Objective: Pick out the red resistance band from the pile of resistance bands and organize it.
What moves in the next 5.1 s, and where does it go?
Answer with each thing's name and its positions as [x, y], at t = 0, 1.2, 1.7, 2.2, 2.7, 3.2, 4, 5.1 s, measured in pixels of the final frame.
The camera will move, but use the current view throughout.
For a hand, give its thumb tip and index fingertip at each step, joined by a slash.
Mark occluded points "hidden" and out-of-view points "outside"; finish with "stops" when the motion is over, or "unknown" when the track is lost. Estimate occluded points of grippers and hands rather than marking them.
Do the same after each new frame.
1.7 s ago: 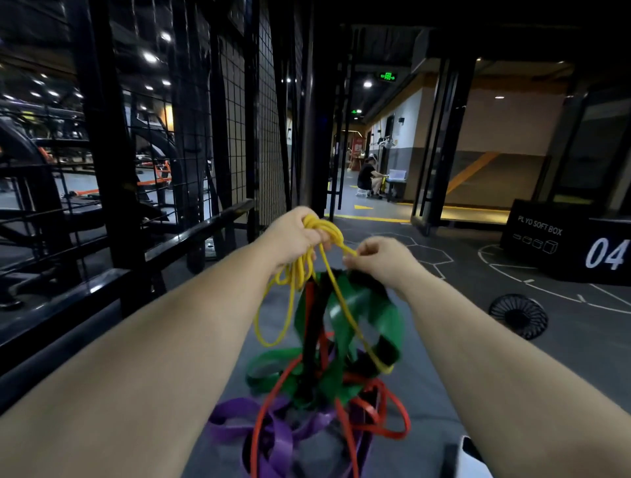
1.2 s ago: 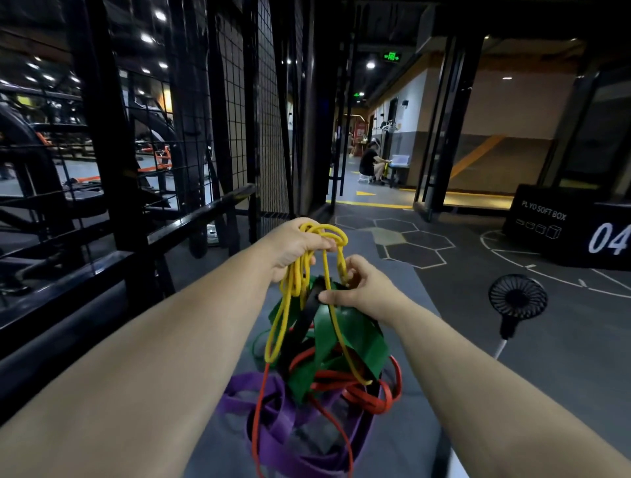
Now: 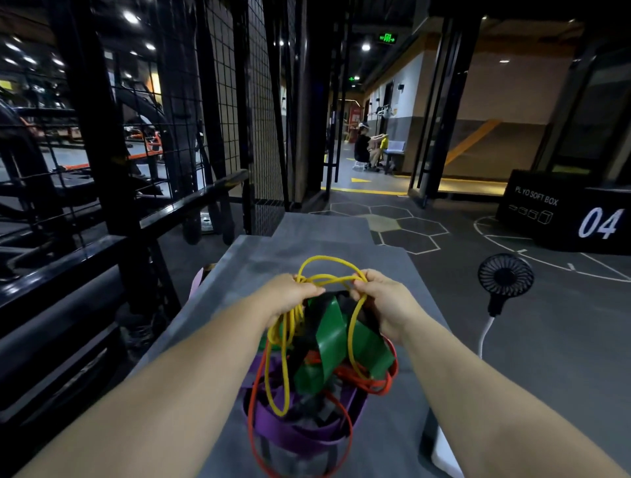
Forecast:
thin yellow resistance band: [291, 315] [311, 330] [286, 332] [294, 340] [292, 346] [292, 345] [295, 340] [277, 290]
wide green resistance band: [340, 345] [358, 370] [340, 351] [349, 338] [344, 352] [334, 368] [329, 389] [363, 290]
black resistance band: [330, 307] [333, 380] [350, 312] [355, 290] [343, 395] [344, 412] [335, 409] [330, 291]
red resistance band: [350, 384] [329, 375] [324, 377] [325, 374] [328, 385] [329, 393] [329, 394] [339, 369]
left hand: [326, 287]/[315, 291] [335, 289]/[327, 302] [310, 291]/[300, 301] [321, 302]/[325, 313] [321, 300]/[322, 307] [312, 305]/[312, 309] [325, 309]/[322, 316] [301, 243]/[298, 252]
right hand: [354, 282]/[351, 287] [329, 309]/[333, 315] [354, 337]/[344, 315] [366, 328]/[351, 293] [361, 329]/[358, 279] [315, 368]/[327, 313] [338, 356]/[332, 312] [373, 221]/[385, 208]

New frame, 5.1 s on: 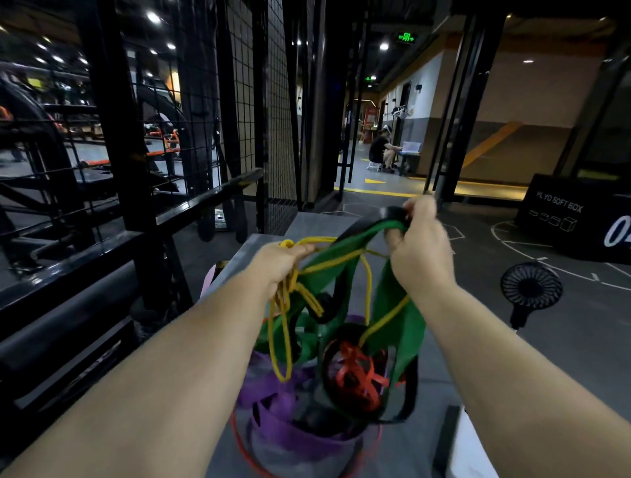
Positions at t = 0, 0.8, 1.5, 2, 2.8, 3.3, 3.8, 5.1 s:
thin yellow resistance band: [289, 291] [287, 294] [252, 270] [285, 295] [273, 324] [273, 321] [276, 316] [269, 313]
wide green resistance band: [380, 296] [364, 311] [336, 332] [359, 373] [340, 371] [342, 384] [348, 387] [351, 338]
black resistance band: [345, 296] [330, 360] [337, 347] [340, 369] [320, 382] [327, 358] [333, 367] [330, 370]
red resistance band: [355, 379] [342, 397] [310, 400] [301, 427] stops
left hand: [315, 243]/[312, 252] [310, 253]/[303, 268] [267, 215]/[264, 229] [301, 252]/[283, 259] [305, 286]/[291, 286] [296, 267]/[273, 277] [302, 272]/[290, 280] [285, 284]/[292, 289]
right hand: [392, 224]/[404, 210] [357, 228]/[352, 228] [374, 266]/[371, 253] [334, 319]/[338, 282] [299, 338]/[308, 333] [296, 310]/[325, 290] [305, 329]/[321, 300] [319, 265]/[323, 253]

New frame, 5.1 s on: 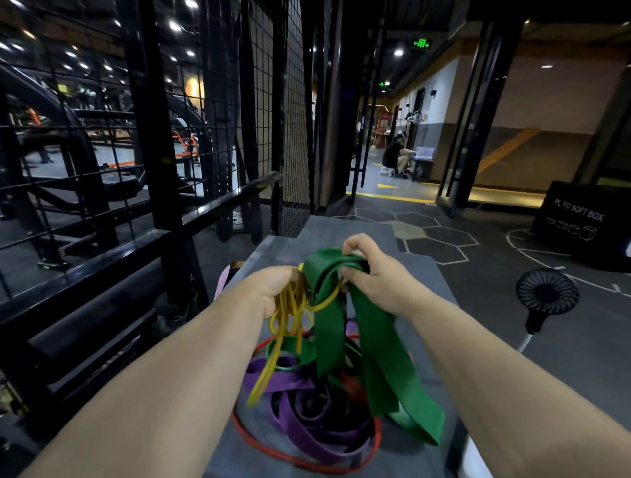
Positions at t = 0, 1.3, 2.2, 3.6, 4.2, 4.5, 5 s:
thin yellow resistance band: [290, 310] [293, 318] [286, 333] [262, 331] [286, 331] [297, 332] [278, 335]
wide green resistance band: [370, 335] [372, 328] [376, 297] [359, 321] [362, 314] [364, 318] [373, 324]
black resistance band: [350, 365] [352, 357] [351, 331] [393, 358] [391, 355] [389, 346] [393, 352]
left hand: [305, 284]/[313, 288] [307, 290]/[315, 270] [313, 297]/[304, 285] [285, 272]/[281, 288] [313, 277]/[310, 297] [307, 281]/[311, 298] [288, 277]/[292, 292]
right hand: [340, 265]/[344, 254] [367, 233]/[375, 232] [415, 208]/[428, 206] [358, 280]/[365, 266] [375, 260]/[376, 252] [376, 259]/[378, 261] [397, 245]/[393, 249]

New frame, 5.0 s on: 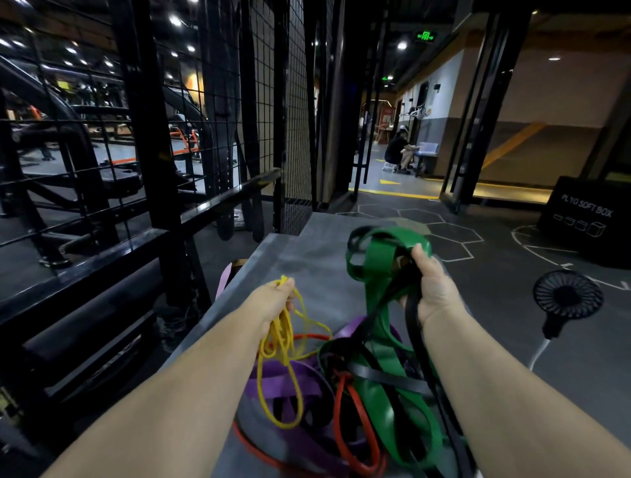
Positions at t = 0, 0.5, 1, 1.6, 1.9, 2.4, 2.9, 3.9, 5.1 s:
thin yellow resistance band: [281, 340] [290, 305] [304, 315] outside outside outside outside outside outside
wide green resistance band: [383, 330] [375, 387] stops
black resistance band: [404, 360] outside stops
left hand: [291, 278]/[296, 294] [329, 239]/[329, 260] [357, 224]/[346, 261] outside outside outside outside outside outside
right hand: [407, 245]/[402, 249] [345, 248]/[342, 240] [344, 259]/[340, 276] [395, 446]/outside outside outside outside/[405, 430] outside/[395, 416] [494, 461]/[501, 406]

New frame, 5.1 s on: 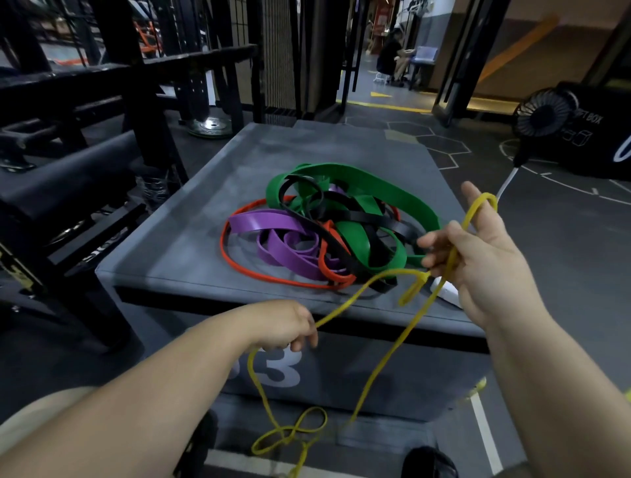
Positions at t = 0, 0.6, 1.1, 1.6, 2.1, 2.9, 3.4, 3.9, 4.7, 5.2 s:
thin yellow resistance band: [409, 288] [368, 335] [377, 345] [354, 389] [347, 346] [364, 322] [386, 297] [412, 289] [401, 317] [365, 335]
left hand: [310, 326]/[315, 344] [357, 312]/[367, 330] [354, 292]/[343, 289] [367, 289]/[359, 285] [329, 302]/[333, 296] [336, 322]/[327, 327] [351, 322]/[342, 338] [331, 368]/[333, 373] [367, 337]/[372, 333] [367, 323]/[348, 299]
right hand: [451, 221]/[463, 181] [363, 272]/[347, 281] [353, 277]/[352, 298] [347, 268]/[357, 318] [387, 251]/[390, 279] [426, 219]/[423, 247] [444, 201]/[421, 187] [485, 181]/[477, 157] [410, 224]/[397, 215] [355, 254]/[350, 274]

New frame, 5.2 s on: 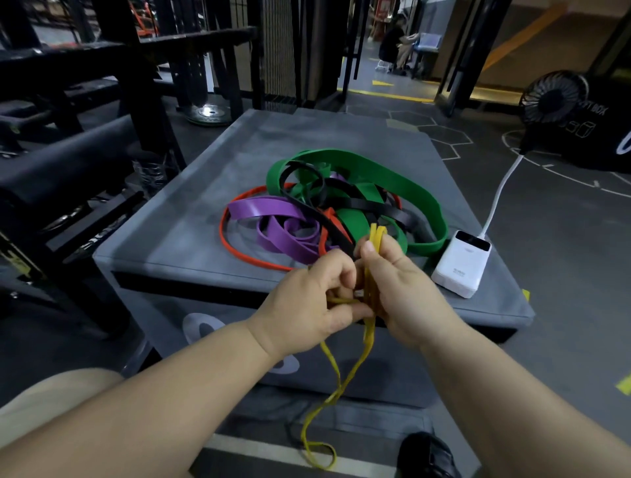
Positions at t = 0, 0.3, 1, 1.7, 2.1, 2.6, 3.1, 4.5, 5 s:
thin yellow resistance band: [367, 320] [343, 345] [354, 354] [355, 361] [351, 360] [379, 339] [405, 307] [417, 291] [377, 315]
left hand: [369, 309]/[350, 284] [364, 307]/[339, 273] [365, 279]/[364, 275] [352, 282]/[352, 280] [345, 256]/[348, 261] [354, 277]/[353, 282] [362, 314]/[369, 324] [354, 331]/[367, 331] [362, 313]/[360, 318]
right hand: [357, 239]/[351, 259] [346, 259]/[336, 270] [364, 242]/[348, 308] [365, 250]/[374, 290] [372, 255]/[402, 289] [409, 222]/[399, 246] [476, 172]/[452, 185] [430, 209]/[458, 170] [373, 242]/[389, 197]

